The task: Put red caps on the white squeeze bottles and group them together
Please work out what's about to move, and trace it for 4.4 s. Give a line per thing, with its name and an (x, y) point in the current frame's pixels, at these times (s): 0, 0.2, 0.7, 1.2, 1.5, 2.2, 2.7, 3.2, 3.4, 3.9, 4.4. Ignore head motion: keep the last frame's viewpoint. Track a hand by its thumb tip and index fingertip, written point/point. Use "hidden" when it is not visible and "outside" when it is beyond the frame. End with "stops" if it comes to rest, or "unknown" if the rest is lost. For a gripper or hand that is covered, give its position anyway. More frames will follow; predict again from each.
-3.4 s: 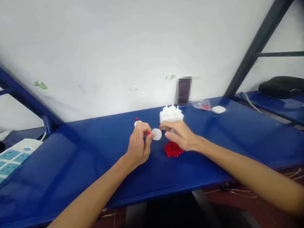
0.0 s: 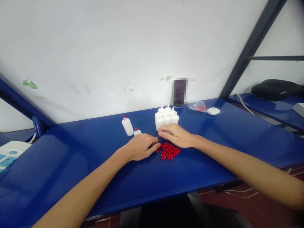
white nozzle lid: hidden hidden hidden hidden (166, 138) (164, 135) (166, 139) (167, 140) (169, 141) (168, 141) (145, 123)
left hand: (160, 145)/(153, 150) (158, 143)/(153, 147) (158, 149)/(149, 150) (153, 147)/(147, 150) (159, 138)/(159, 137) (157, 135)/(157, 133) (164, 139)/(164, 138) (165, 141)/(164, 141) (166, 141)/(164, 141) (167, 142)/(163, 140) (143, 124)/(142, 124)
right hand: (159, 133)/(161, 139) (160, 133)/(162, 139) (160, 134)/(164, 139) (165, 131)/(170, 138) (161, 147)/(160, 140) (160, 140)/(158, 133) (160, 144)/(156, 138) (160, 144)/(163, 143) (160, 145)/(165, 145) (160, 145)/(160, 142) (159, 136)/(157, 123)

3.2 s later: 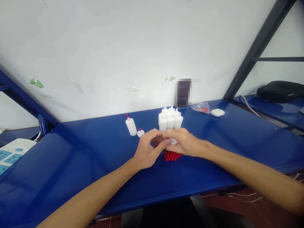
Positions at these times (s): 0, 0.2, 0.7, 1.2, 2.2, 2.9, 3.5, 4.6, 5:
white nozzle lid: (172, 141) (173, 142) (173, 142) (150, 123) (140, 132) stops
white nozzle lid: hidden hidden hidden hidden (175, 129) (168, 134) (172, 130) (173, 130) (169, 139)
left hand: (170, 141)/(169, 142) (171, 142)/(168, 142) (172, 143)/(167, 141) (147, 124)/(146, 124) (174, 145)/(178, 132) (170, 143)/(169, 137) (168, 152)/(159, 146) (162, 139)/(154, 147) (163, 137)/(160, 144)
right hand: (164, 145)/(168, 144) (164, 146)/(169, 146) (164, 145)/(165, 143) (164, 137)/(161, 124) (175, 133)/(171, 123) (167, 131)/(161, 135) (171, 127)/(170, 135) (169, 135)/(169, 136) (167, 144)/(158, 133)

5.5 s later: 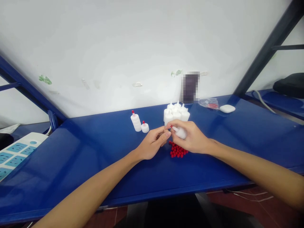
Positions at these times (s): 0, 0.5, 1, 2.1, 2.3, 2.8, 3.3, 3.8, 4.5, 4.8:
white nozzle lid: (178, 131) (176, 136) (147, 120) (145, 122) (146, 123) (146, 124) (145, 124) (145, 124) hidden hidden
white nozzle lid: hidden hidden (179, 132) (179, 131) (179, 128) (178, 126) (178, 141) (161, 129) (144, 117) (144, 120)
left hand: (171, 132)/(166, 141) (171, 132)/(166, 142) (145, 116)/(137, 126) (147, 114)/(143, 124) (148, 113)/(143, 124) (147, 113)/(143, 123) (177, 144)/(170, 142) (179, 144)/(171, 146) (144, 114)/(138, 121) (145, 115)/(139, 122)
right hand: (173, 136)/(167, 131) (170, 142)/(160, 125) (173, 133)/(166, 129) (175, 132)/(179, 140) (174, 129)/(173, 134) (172, 128)/(168, 130) (170, 146)/(177, 147) (173, 145)/(181, 151) (174, 131)/(167, 126) (171, 130)/(163, 122)

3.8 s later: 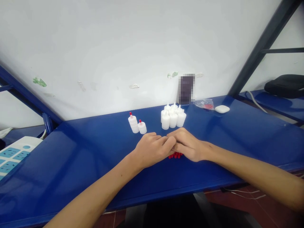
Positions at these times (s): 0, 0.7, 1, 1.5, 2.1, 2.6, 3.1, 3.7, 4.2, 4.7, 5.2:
white nozzle lid: (158, 131) (141, 119) (141, 122) (141, 122) (141, 122) hidden hidden hidden hidden hidden hidden
white nozzle lid: hidden (174, 129) (169, 127) (170, 132) (164, 129) (139, 118) stops
stack of white nozzle lids: (181, 118) (181, 118) (181, 118) (181, 118) (181, 118) (181, 118) (184, 124) (177, 131) stops
left hand: (176, 145)/(168, 147) (141, 116)/(136, 123) (142, 117)/(137, 124) (166, 138)/(167, 136) (159, 129)/(158, 128) (140, 113)/(139, 112) (144, 118)/(146, 116) (167, 147)/(175, 145) (168, 148)/(172, 146) (167, 147)/(169, 144) (164, 147)/(158, 147)
right hand: (170, 146)/(178, 152) (171, 133)/(164, 128) (168, 131)/(159, 123) (166, 139)/(164, 136) (170, 129)/(165, 123) (182, 112)/(184, 112) (182, 119)/(182, 119) (172, 128)/(172, 129) (167, 132)/(165, 132) stops

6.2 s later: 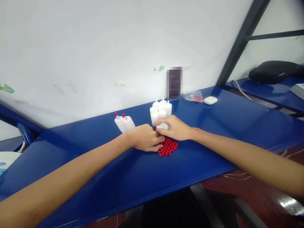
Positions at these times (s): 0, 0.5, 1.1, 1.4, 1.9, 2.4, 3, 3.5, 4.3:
stack of white nozzle lids: (163, 126) (163, 126) (163, 126) (163, 127) (151, 131) (153, 136) (155, 142) (154, 143) (143, 135)
left hand: (162, 146)/(157, 141) (162, 146)/(155, 142) (163, 145)/(154, 143) (157, 147)/(147, 149) (141, 141)/(136, 149) (144, 145)/(139, 152) (147, 147)/(142, 154) (149, 148)/(144, 153) (123, 139)/(108, 144)
right hand: (159, 130)/(158, 130) (159, 130)/(158, 131) (157, 130)/(158, 130) (158, 130)/(155, 129) (146, 136)/(155, 138) (143, 144)/(159, 145) (142, 150)/(158, 150) (143, 151)/(157, 152) (135, 138)/(134, 132)

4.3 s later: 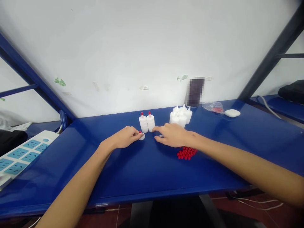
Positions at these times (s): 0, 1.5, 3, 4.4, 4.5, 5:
left hand: (144, 135)/(131, 138) (161, 143)/(153, 149) (168, 152)/(157, 150) (165, 149)/(159, 150) stops
right hand: (155, 137)/(153, 131) (157, 143)/(148, 132) (161, 149)/(148, 137) (159, 149)/(146, 135) stops

